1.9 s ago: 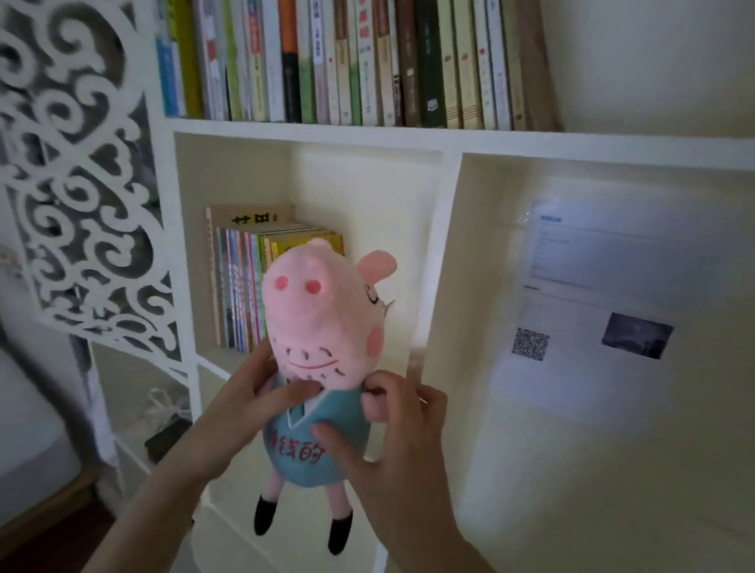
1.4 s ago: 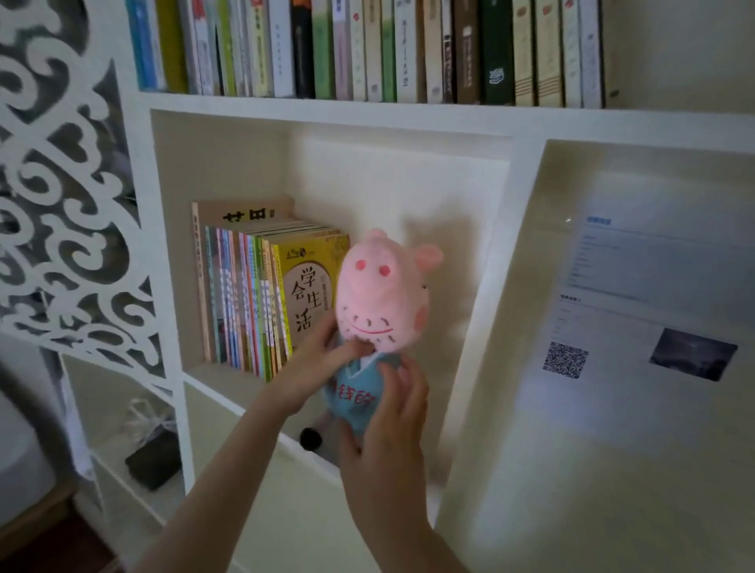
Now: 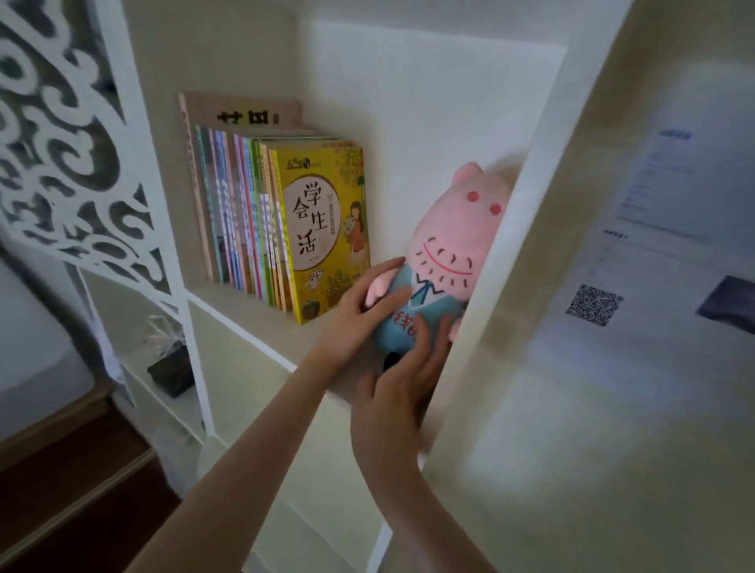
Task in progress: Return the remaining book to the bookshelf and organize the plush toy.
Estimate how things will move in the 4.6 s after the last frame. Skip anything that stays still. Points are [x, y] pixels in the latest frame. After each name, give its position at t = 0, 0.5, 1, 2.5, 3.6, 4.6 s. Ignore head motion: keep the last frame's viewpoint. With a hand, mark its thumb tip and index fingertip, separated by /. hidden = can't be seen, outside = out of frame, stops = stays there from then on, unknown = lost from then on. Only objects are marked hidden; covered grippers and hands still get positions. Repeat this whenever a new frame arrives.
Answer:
pink pig plush toy in a teal shirt: [439, 281] [431, 278] [436, 278] [417, 270] stops
left hand: [406, 291]/[406, 265] [389, 286]/[401, 270] [385, 283]/[392, 266] [312, 256]/[322, 229] [285, 265]/[246, 167] [253, 210]/[206, 139]

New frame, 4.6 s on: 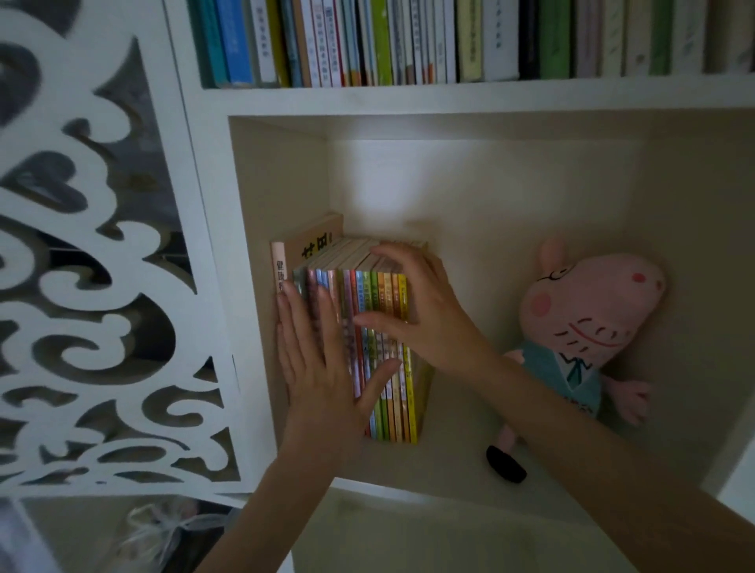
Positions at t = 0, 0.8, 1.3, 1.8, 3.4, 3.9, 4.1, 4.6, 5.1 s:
left hand: [393, 348]/[314, 285] [377, 359]/[315, 299] [389, 336]/[355, 278] outside outside outside outside outside outside
right hand: [355, 312]/[373, 249] [382, 340]/[422, 253] [387, 323]/[428, 240] outside [725, 26]/outside unknown

